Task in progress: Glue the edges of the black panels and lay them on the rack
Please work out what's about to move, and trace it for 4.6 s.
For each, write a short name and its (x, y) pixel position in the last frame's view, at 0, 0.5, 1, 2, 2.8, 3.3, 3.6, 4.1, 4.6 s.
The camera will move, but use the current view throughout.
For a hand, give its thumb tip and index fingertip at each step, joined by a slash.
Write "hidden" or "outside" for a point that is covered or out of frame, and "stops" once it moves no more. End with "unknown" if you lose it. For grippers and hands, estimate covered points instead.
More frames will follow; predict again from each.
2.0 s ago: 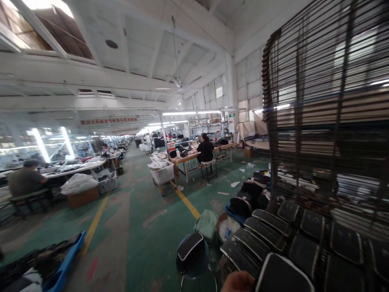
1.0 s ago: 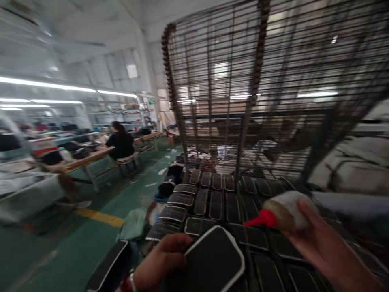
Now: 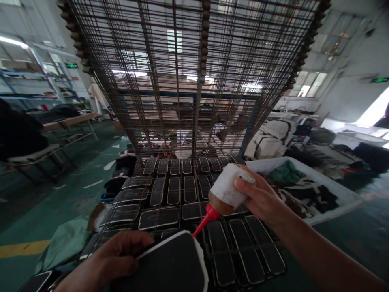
glue bottle with red nozzle: (228, 191) (235, 203) (239, 198) (229, 219) (219, 257) (229, 232) (232, 229) (222, 242) (224, 237)
black panel with white edging: (170, 270) (159, 270) (158, 256) (156, 263) (147, 265) (150, 244) (156, 235) (157, 229) (155, 230)
left hand: (140, 268)/(155, 247) (135, 261)/(152, 248) (138, 264)/(145, 246) (149, 256)/(147, 241) (143, 239)/(142, 231) (133, 237)/(131, 234) (140, 238)/(137, 232) (142, 234)/(140, 225) (141, 236)/(133, 234)
right hand: (235, 180)/(230, 171) (245, 191)/(236, 179) (250, 185)/(245, 182) (240, 207)/(236, 201) (230, 253)/(225, 217) (241, 230)/(237, 205) (245, 228)/(244, 205) (236, 244)/(233, 217) (234, 243)/(237, 213)

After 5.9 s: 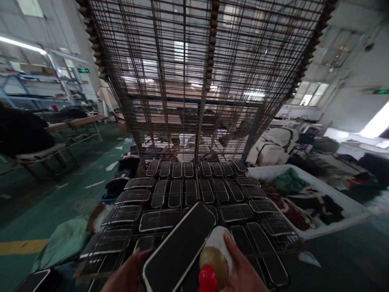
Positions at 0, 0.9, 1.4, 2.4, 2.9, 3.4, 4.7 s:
glue bottle with red nozzle: (215, 258) (253, 217) (250, 218) (236, 250) (236, 275) (231, 278) (211, 223)
black panel with white edging: hidden (172, 276) (171, 270) (165, 276) (160, 278) (159, 262) (175, 268)
right hand: (224, 235)/(209, 244) (267, 207)/(258, 193) (264, 210)/(261, 204) (250, 242)/(245, 222) (252, 278)/(243, 235) (251, 279)/(240, 240) (218, 223)/(222, 205)

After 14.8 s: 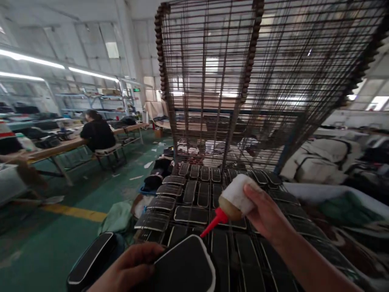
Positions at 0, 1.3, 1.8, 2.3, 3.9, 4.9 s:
glue bottle with red nozzle: (236, 200) (245, 210) (243, 200) (236, 209) (231, 226) (221, 243)
black panel with white edging: (181, 270) (179, 252) (179, 243) (180, 234) (168, 229) (167, 225)
left hand: (151, 271)/(163, 255) (162, 239)/(167, 232) unknown
right hand: (244, 187)/(237, 183) (252, 197)/(245, 188) (252, 190)/(249, 189) (244, 200)/(241, 198) (242, 221)/(242, 209) (229, 236)/(230, 220)

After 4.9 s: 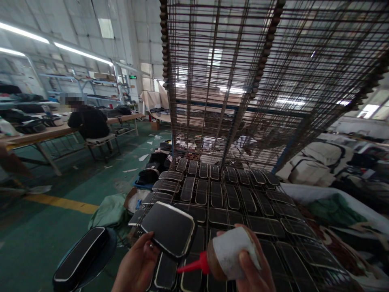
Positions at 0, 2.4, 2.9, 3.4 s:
glue bottle with red nozzle: (231, 254) (265, 216) (261, 218) (256, 233)
black panel with white edging: (168, 229) hidden hidden (189, 251)
right hand: (243, 249)/(240, 227) (281, 209)/(273, 194) (276, 211)/(271, 205) (270, 225)/(264, 218)

